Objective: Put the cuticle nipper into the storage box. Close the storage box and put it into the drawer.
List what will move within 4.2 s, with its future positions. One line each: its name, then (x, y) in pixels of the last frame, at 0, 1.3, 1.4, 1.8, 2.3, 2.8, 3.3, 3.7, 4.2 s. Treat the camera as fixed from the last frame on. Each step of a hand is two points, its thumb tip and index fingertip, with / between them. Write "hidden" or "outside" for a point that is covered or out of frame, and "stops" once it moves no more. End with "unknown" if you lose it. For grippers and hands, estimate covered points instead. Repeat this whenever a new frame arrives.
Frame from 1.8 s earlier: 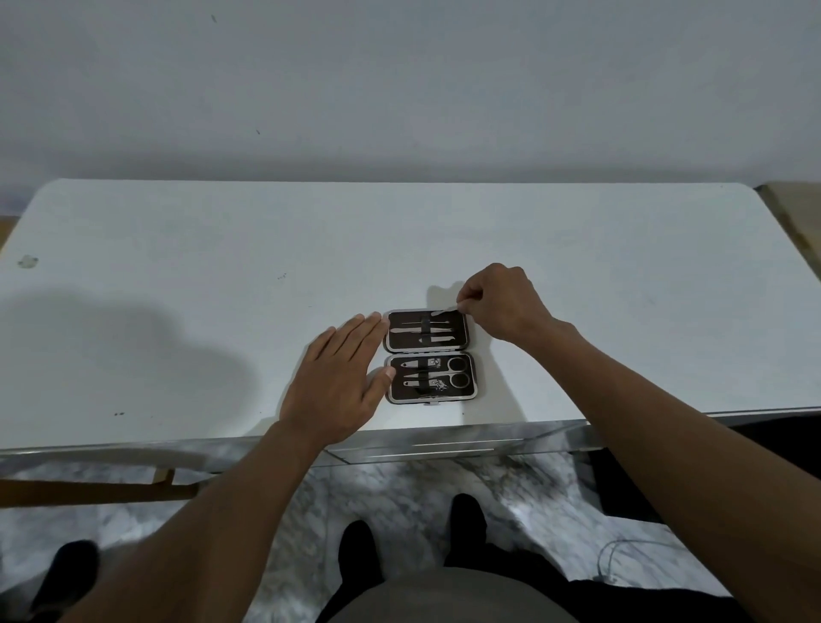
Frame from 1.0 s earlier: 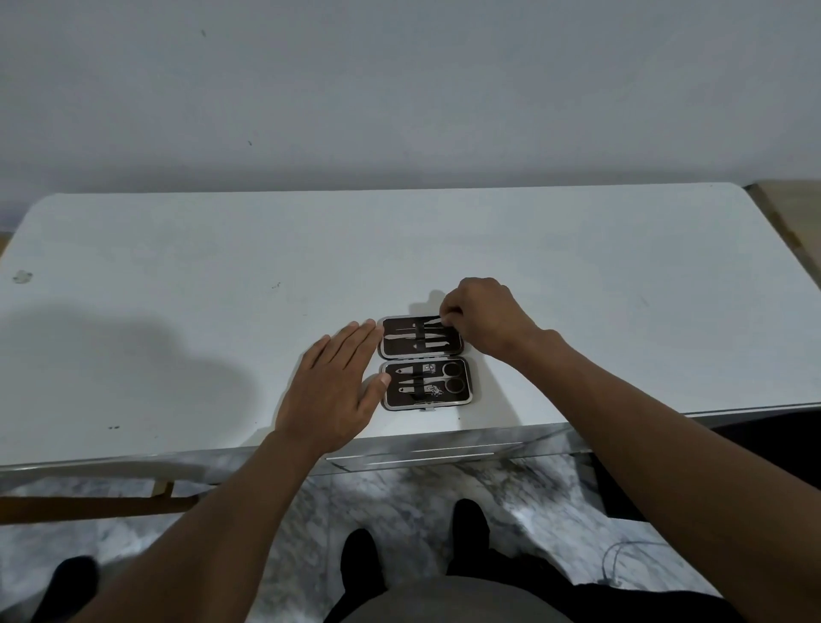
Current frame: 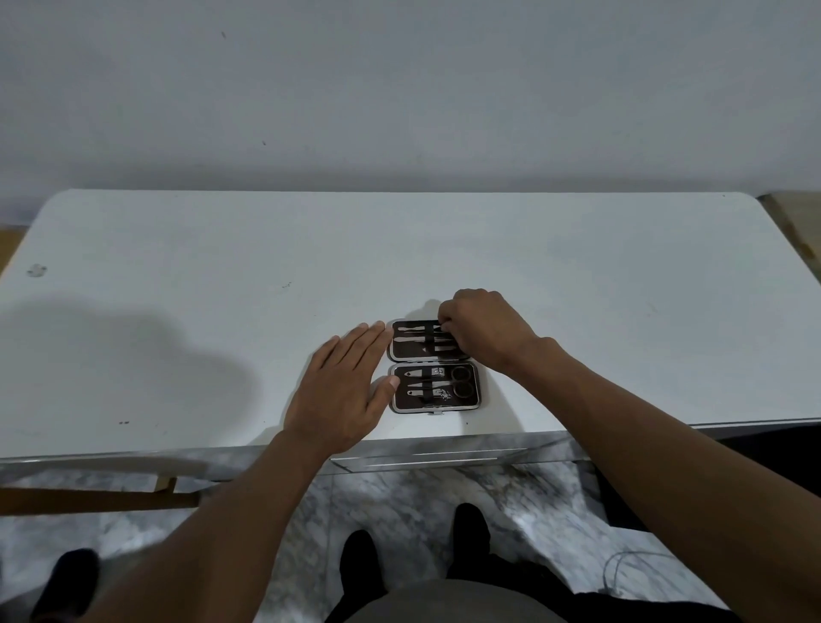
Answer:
left hand: (390, 375)/(386, 329) (395, 374)/(387, 328) (396, 366)/(386, 325) (391, 366)/(389, 336) (394, 373)/(386, 337) (397, 353)/(399, 350) (398, 389)/(395, 352) (404, 390)/(391, 355) (407, 390)/(394, 360)
right hand: (450, 317)/(451, 325) (473, 360)/(479, 321) (475, 372)/(481, 321) (470, 378)/(473, 358) (469, 371)/(471, 321) (476, 347)/(478, 348) (469, 381)/(474, 360) (467, 392)/(469, 362) (466, 388)/(466, 362)

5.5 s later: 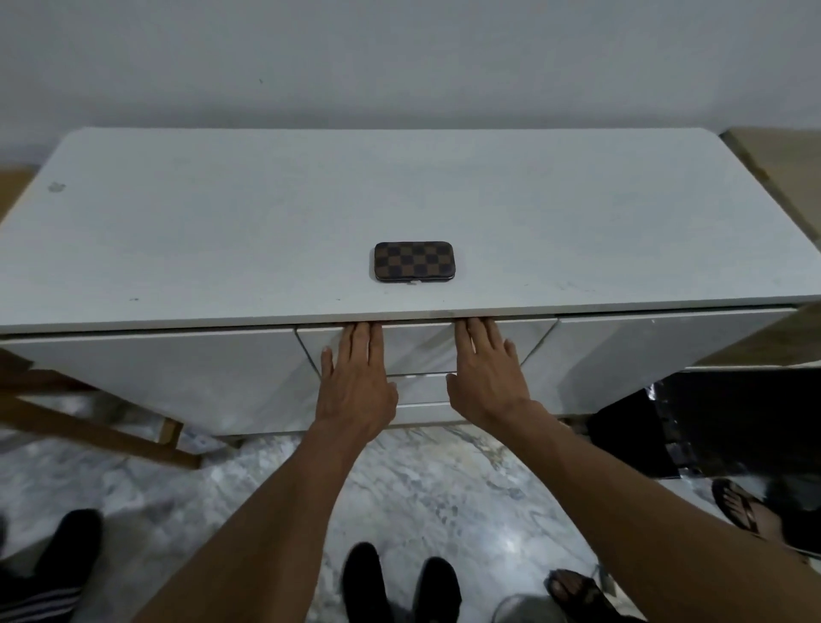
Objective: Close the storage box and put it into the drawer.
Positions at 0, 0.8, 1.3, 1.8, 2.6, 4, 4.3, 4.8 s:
brown checkered manicure storage box: (414, 261) (414, 261) (414, 261) (414, 261) (408, 258) (413, 403) (408, 402) (408, 399)
white cabinet drawer: (421, 348) (428, 412) (428, 432) (428, 423) stops
left hand: (395, 379)/(373, 317) (391, 538)/(362, 462) (389, 574)/(367, 493) (367, 454)/(355, 416) (366, 249)/(352, 234) (362, 260)/(351, 232) (362, 260)/(351, 232) (363, 270)/(349, 241)
right hand: (453, 373)/(460, 315) (488, 539)/(484, 448) (499, 571)/(488, 478) (480, 462)/(474, 448) (415, 275)/(417, 230) (425, 423)/(421, 386) (423, 419)/(417, 386) (423, 396)/(426, 356)

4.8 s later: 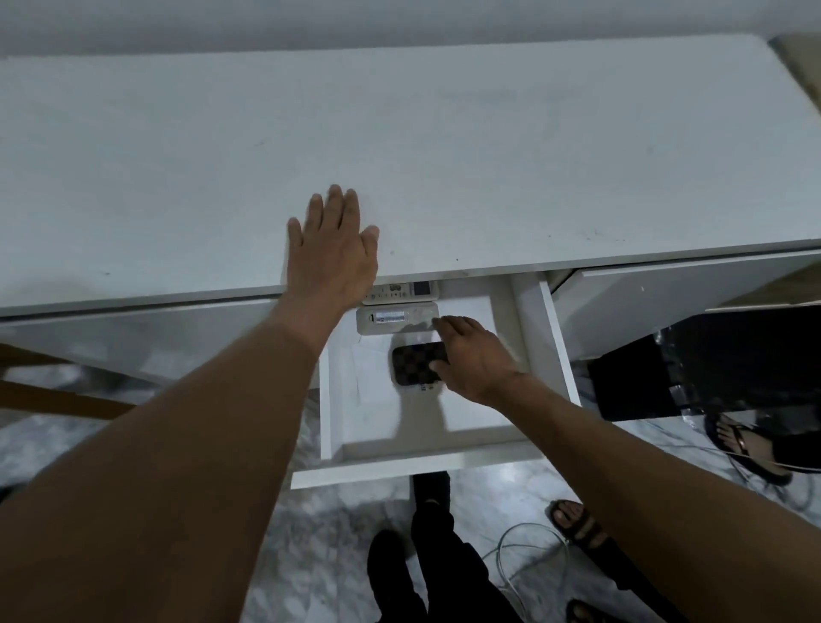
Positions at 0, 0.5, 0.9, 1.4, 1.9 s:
brown checkered manicure storage box: (419, 364) (428, 408) (428, 408) (428, 408) hidden
white cabinet drawer: (443, 396) (443, 396) (447, 396) (443, 343) (438, 306)
left hand: (365, 227)/(345, 192) (417, 537)/(395, 468) (415, 553)/(391, 482) (410, 452)/(390, 387) (403, 371)/(383, 308)
right hand: (436, 361)/(436, 317) (466, 484)/(474, 431) (489, 519)/(506, 453) (483, 438)/(489, 368) (468, 351)/(475, 283)

